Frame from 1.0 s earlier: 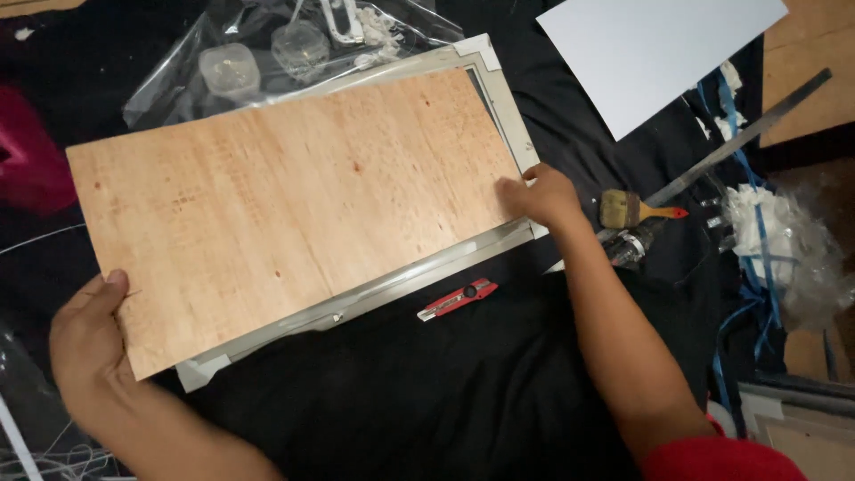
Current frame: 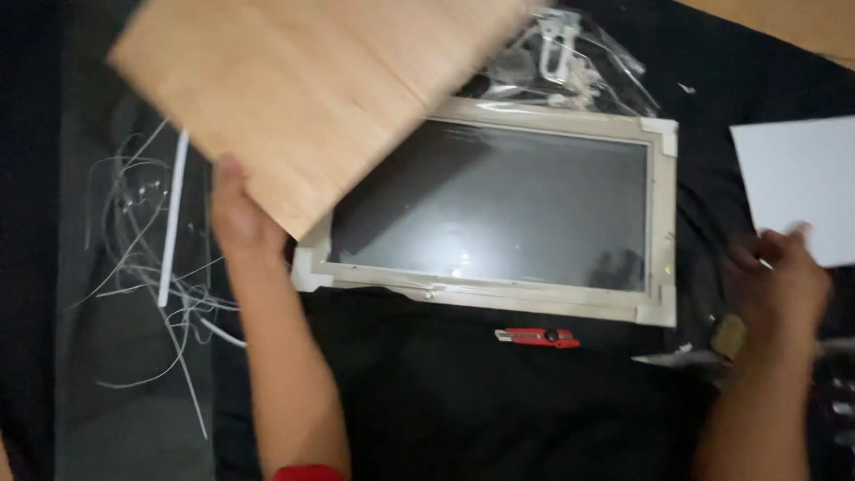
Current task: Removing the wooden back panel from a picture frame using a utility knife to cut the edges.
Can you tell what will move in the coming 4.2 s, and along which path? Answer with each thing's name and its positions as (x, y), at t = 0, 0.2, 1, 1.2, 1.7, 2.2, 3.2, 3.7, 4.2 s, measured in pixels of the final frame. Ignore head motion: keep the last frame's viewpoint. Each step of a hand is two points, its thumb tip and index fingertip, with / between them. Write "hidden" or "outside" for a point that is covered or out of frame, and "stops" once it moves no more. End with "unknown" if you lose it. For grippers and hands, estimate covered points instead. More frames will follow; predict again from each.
plywood back panel: (314, 73) (131, 95) (172, 176) (184, 190) (163, 180) stops
paintbrush with red-tipped handle: (732, 338) (732, 338) (732, 338) (732, 338) (771, 335) (758, 337) (469, 191) (429, 212) (395, 161)
left hand: (228, 164)/(241, 144) (149, 212)/(152, 196) (184, 343)/(179, 321) (197, 277)/(184, 255) (335, 143)/(291, 149) (348, 151)/(325, 154) (346, 218)/(336, 175) (355, 229)/(333, 167) (353, 221)/(338, 170)
right hand: (808, 232)/(770, 235) (740, 229)/(716, 245) (666, 251)/(675, 257) (736, 216)/(730, 215) (789, 337)/(807, 350) (750, 354)/(767, 345) (466, 217)/(462, 188) (429, 214)/(435, 202) (396, 181)/(389, 166)

